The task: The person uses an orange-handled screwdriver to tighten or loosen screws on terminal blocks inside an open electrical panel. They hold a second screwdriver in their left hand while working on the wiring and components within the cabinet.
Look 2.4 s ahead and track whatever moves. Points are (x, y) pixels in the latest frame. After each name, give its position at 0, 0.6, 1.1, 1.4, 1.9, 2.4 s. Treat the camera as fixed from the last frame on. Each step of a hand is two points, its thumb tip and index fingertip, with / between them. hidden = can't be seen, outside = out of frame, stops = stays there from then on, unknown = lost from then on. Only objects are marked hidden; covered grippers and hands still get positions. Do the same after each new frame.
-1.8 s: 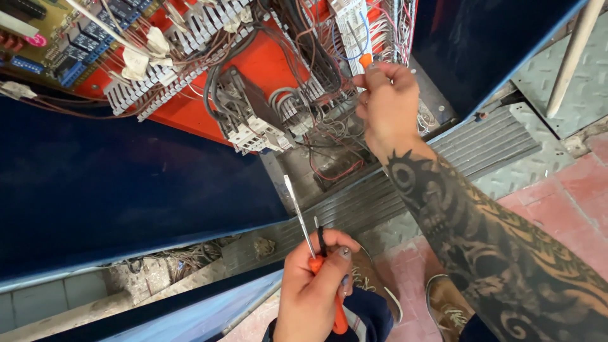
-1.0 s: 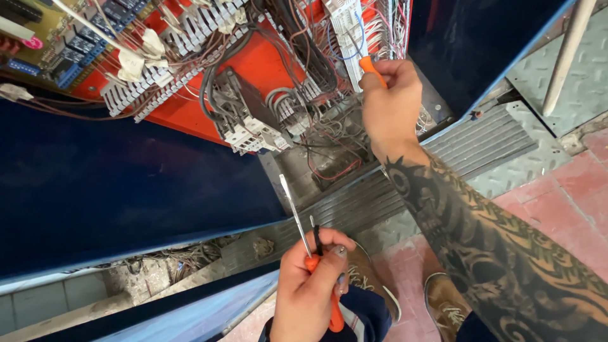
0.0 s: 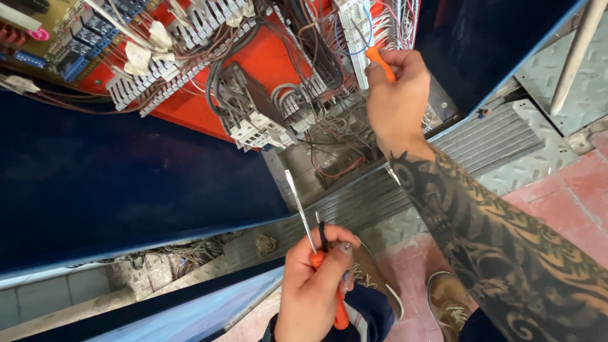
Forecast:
right hand: (376, 65)/(380, 61) (377, 66)/(380, 67) (381, 60)/(374, 61) (384, 58)/(372, 59) (385, 57)/(369, 67) (388, 68)/(379, 64)

